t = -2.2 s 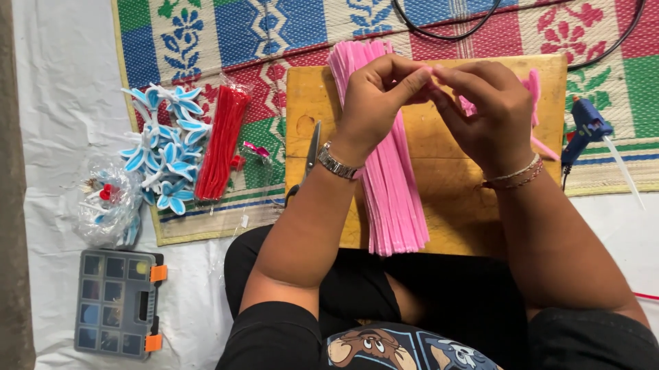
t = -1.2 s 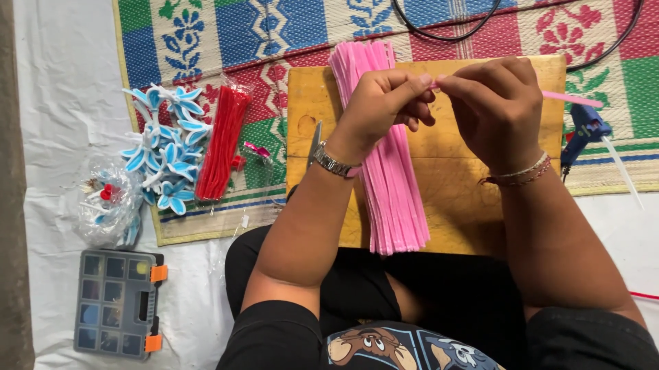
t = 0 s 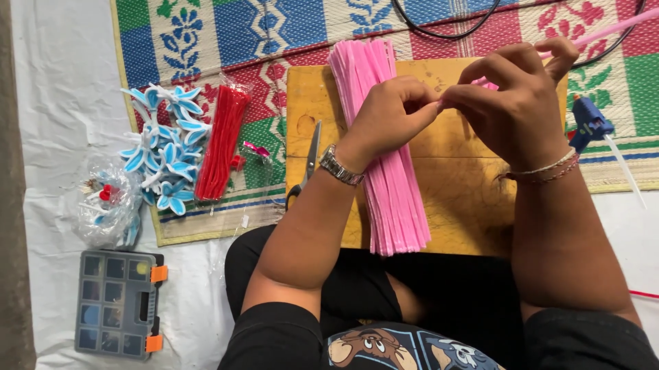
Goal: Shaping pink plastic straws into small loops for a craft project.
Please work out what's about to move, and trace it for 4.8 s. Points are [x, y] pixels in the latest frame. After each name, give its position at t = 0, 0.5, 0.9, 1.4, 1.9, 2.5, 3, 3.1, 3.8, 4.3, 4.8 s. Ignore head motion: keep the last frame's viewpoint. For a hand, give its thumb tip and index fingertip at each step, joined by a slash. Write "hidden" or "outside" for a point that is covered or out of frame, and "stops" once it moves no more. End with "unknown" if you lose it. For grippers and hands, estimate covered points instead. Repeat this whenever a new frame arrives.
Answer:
pink pipe cleaner: [441, 104] [440, 105] [440, 100] [441, 97] [438, 87] [437, 86] [436, 70] [435, 69] [436, 82] [450, 94] [445, 111]
left hand: [439, 106]/[435, 113] [443, 117]/[444, 113] [443, 108]/[443, 102] [439, 97]/[441, 94] [433, 88]/[436, 80] [430, 81]/[432, 73] [423, 72]/[426, 62] [424, 73]/[427, 63] [424, 80]/[430, 69] [437, 106]/[436, 105] [444, 114]/[449, 116]
right hand: [440, 92]/[447, 101] [441, 88]/[446, 97] [447, 83]/[457, 89] [450, 90]/[458, 92] [446, 90]/[449, 84] [438, 88]/[445, 88] [438, 90]/[442, 78] [442, 90]/[442, 79] [443, 98]/[444, 90] [464, 79]/[466, 63] [450, 98]/[459, 90]

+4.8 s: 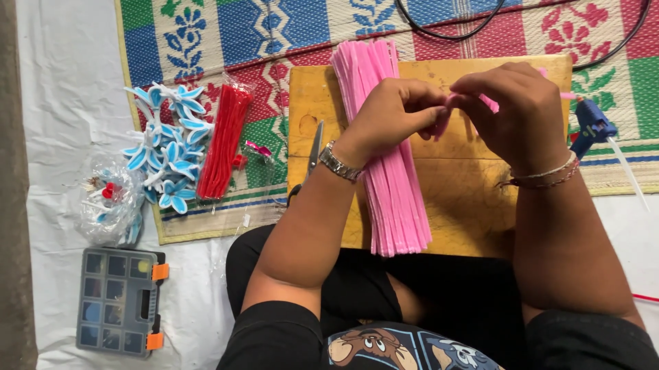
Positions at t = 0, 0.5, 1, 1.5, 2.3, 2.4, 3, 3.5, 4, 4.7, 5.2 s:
pink pipe cleaner: [446, 111] [441, 99] [442, 97] [448, 92] [447, 89] [447, 88] [444, 81] [437, 86] [430, 74] [438, 81] [445, 89]
left hand: [445, 114]/[450, 116] [440, 94]/[443, 96] [434, 104]/[440, 110] [441, 98]/[447, 94] [437, 94]/[445, 94] [437, 95]/[444, 94] [437, 92]/[441, 89] [437, 84]/[440, 76] [429, 82]/[430, 73] [422, 77]/[425, 72] [430, 94]/[426, 96]
right hand: [451, 98]/[460, 90] [460, 81]/[456, 76] [449, 91]/[451, 92] [458, 85]/[464, 86] [461, 88]/[461, 85] [462, 87]/[462, 84] [453, 86]/[450, 79] [443, 91]/[441, 73] [440, 95]/[436, 70] [445, 85]/[451, 75] [456, 78]/[457, 76]

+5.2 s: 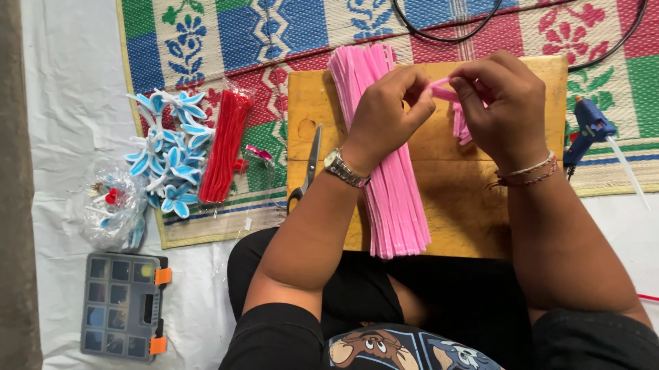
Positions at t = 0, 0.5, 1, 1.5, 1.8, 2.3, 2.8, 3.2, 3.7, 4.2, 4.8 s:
pink pipe cleaner: [442, 89] [441, 81] [440, 77] [446, 84] [448, 90] [444, 80] [444, 89] [448, 97] [448, 104] [446, 96] [446, 85]
left hand: [427, 95]/[423, 97] [423, 86]/[425, 89] [422, 81]/[425, 68] [428, 87]/[434, 74] [433, 92]/[439, 79] [424, 82]/[428, 70] [439, 92]/[438, 87] [439, 98]/[442, 94] [436, 109]/[438, 111] [440, 106]/[442, 99] [441, 92]/[441, 94]
right hand: [453, 78]/[454, 77] [461, 77]/[461, 67] [458, 86]/[459, 70] [468, 87]/[452, 75] [468, 92]/[453, 85] [453, 91]/[456, 65] [450, 88]/[451, 83] [450, 100]/[453, 92] [450, 101]/[449, 100] [462, 85]/[459, 85] [460, 83]/[462, 79]

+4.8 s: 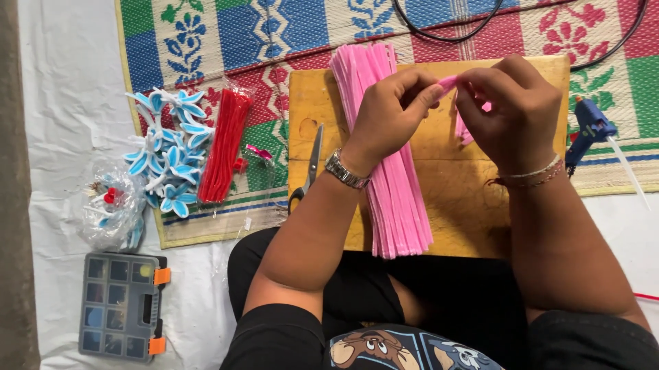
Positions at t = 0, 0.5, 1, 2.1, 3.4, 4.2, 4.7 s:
pink pipe cleaner: [447, 84] [439, 106] [440, 99] [447, 99] [439, 80] [444, 86] [438, 105]
left hand: [442, 91]/[442, 93] [442, 100]/[449, 98] [443, 100]/[441, 107] [444, 96]/[447, 91] [432, 84]/[433, 74] [440, 89]/[438, 72] [438, 97]/[441, 88]
right hand: [461, 82]/[463, 78] [448, 86]/[452, 85] [453, 89]/[455, 89] [455, 91]/[457, 87] [438, 95]/[437, 93] [445, 102]/[444, 103] [445, 90]/[449, 88]

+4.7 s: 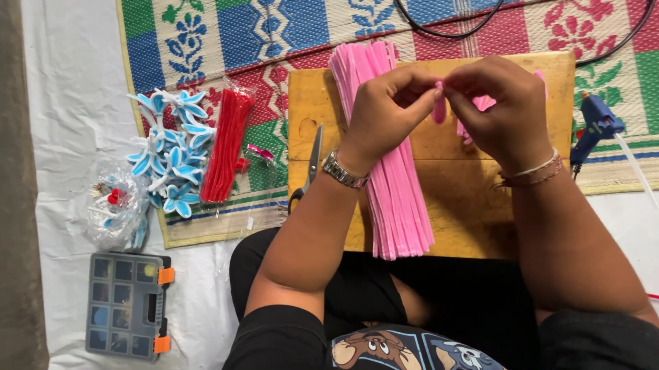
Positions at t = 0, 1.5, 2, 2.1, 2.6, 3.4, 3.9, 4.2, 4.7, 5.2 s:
pink pipe cleaner: [439, 103] [440, 87] [436, 91] [435, 92] [436, 95] [441, 96] [444, 99] [445, 100] [444, 96] [447, 95]
right hand: [446, 88]/[450, 86] [441, 93]/[440, 89] [439, 99]/[441, 93] [438, 101]/[439, 94] [444, 103]/[442, 94] [464, 75]/[453, 71] [464, 72]/[455, 74] [458, 77]/[449, 78] [464, 74]/[459, 72] [464, 73]/[463, 76]

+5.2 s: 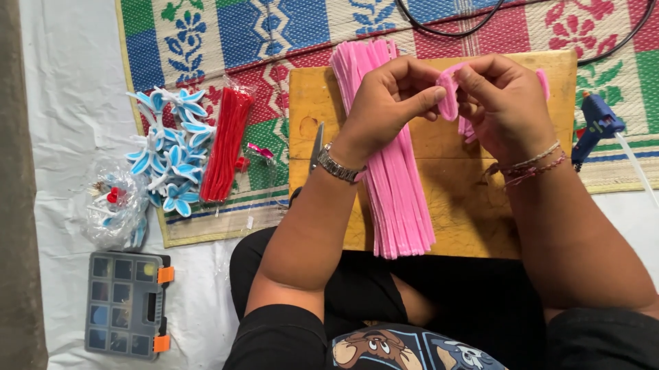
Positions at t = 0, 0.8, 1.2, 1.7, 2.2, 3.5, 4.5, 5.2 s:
pink pipe cleaner: [448, 95] [445, 95] [442, 87] [446, 99] [436, 94] [443, 96] [434, 78] [426, 80]
left hand: [441, 96]/[438, 82] [438, 98]/[439, 79] [436, 91]/[436, 76] [441, 100]/[443, 82] [431, 94]/[433, 80] [439, 98]/[439, 80] [428, 83]/[425, 71] [423, 74]/[419, 70]
right hand: [465, 73]/[464, 75] [465, 73]/[462, 72] [443, 93]/[438, 92] [451, 99]/[440, 100] [460, 84]/[453, 81] [453, 86]/[451, 76] [439, 100]/[442, 66] [425, 111]/[424, 103]

